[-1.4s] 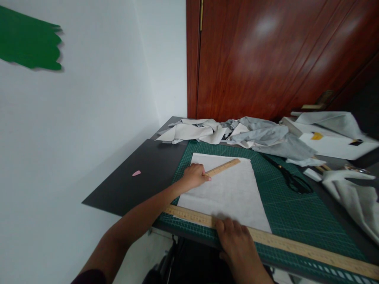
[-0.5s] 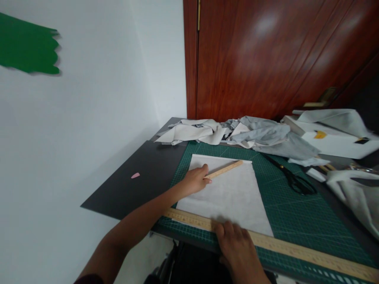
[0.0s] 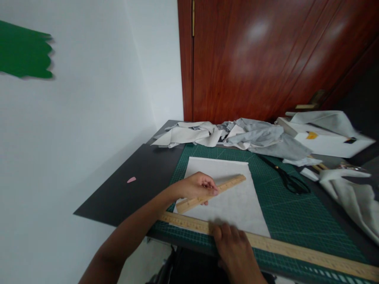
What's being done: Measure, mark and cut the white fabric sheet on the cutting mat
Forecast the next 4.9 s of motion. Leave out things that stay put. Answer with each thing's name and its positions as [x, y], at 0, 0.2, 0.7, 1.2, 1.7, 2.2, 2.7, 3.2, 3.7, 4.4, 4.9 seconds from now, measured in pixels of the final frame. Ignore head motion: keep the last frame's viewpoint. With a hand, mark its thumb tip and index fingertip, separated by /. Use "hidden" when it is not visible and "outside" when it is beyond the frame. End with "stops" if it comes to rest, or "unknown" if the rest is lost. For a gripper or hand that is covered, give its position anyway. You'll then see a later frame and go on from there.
short wooden ruler: [213, 192] [210, 193] [201, 205] [197, 203] [188, 199] [195, 192] [197, 186] [194, 180] [192, 180] stops
left hand: [221, 196]/[217, 195] [220, 196]/[212, 196] [210, 216]/[216, 195] [197, 219]/[206, 187] [194, 207]/[204, 183] [199, 196]/[206, 175] [203, 185]/[205, 169] [200, 182]/[203, 165] [198, 183]/[198, 164] [193, 185]/[194, 163] [192, 186]/[195, 164]
right hand: [219, 236]/[216, 235] [218, 236]/[216, 234] [219, 236]/[216, 236] [219, 237]/[215, 235] [220, 238]/[214, 234] [222, 240]/[215, 235] [223, 241]/[215, 234] [226, 243]/[215, 234] [229, 246]/[215, 233] [231, 250]/[216, 234] [233, 252]/[219, 236]

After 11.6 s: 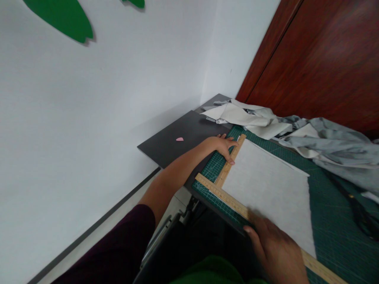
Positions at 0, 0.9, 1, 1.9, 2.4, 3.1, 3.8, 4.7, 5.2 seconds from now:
long wooden ruler: [284, 243] [282, 243] [281, 242] [278, 238] [277, 237] stops
right hand: [247, 228]/[250, 220] [251, 221]/[245, 208] [251, 219]/[244, 207] [243, 215]/[240, 205] [247, 217]/[240, 206] [248, 218]/[242, 206] [243, 217]/[241, 206] stops

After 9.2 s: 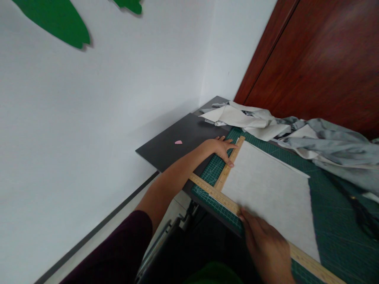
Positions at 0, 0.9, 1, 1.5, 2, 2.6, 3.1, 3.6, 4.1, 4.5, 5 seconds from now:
long wooden ruler: [280, 243] [280, 242] [281, 242] [274, 226] stops
right hand: [243, 223]/[241, 211] [243, 221]/[242, 210] [243, 222]/[242, 211] [243, 224]/[239, 211] [241, 224]/[240, 212] [223, 172]/[225, 159] [217, 177]/[224, 165] [220, 175]/[225, 162] [222, 173]/[225, 161] [222, 173]/[226, 164] [221, 173]/[224, 159]

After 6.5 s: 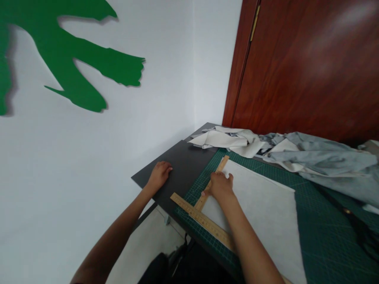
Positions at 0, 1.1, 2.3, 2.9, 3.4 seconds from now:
left hand: [171, 168]/[172, 169] [219, 150]/[216, 148] [223, 155]/[225, 157] [223, 155]/[224, 159] [223, 156]/[223, 160]

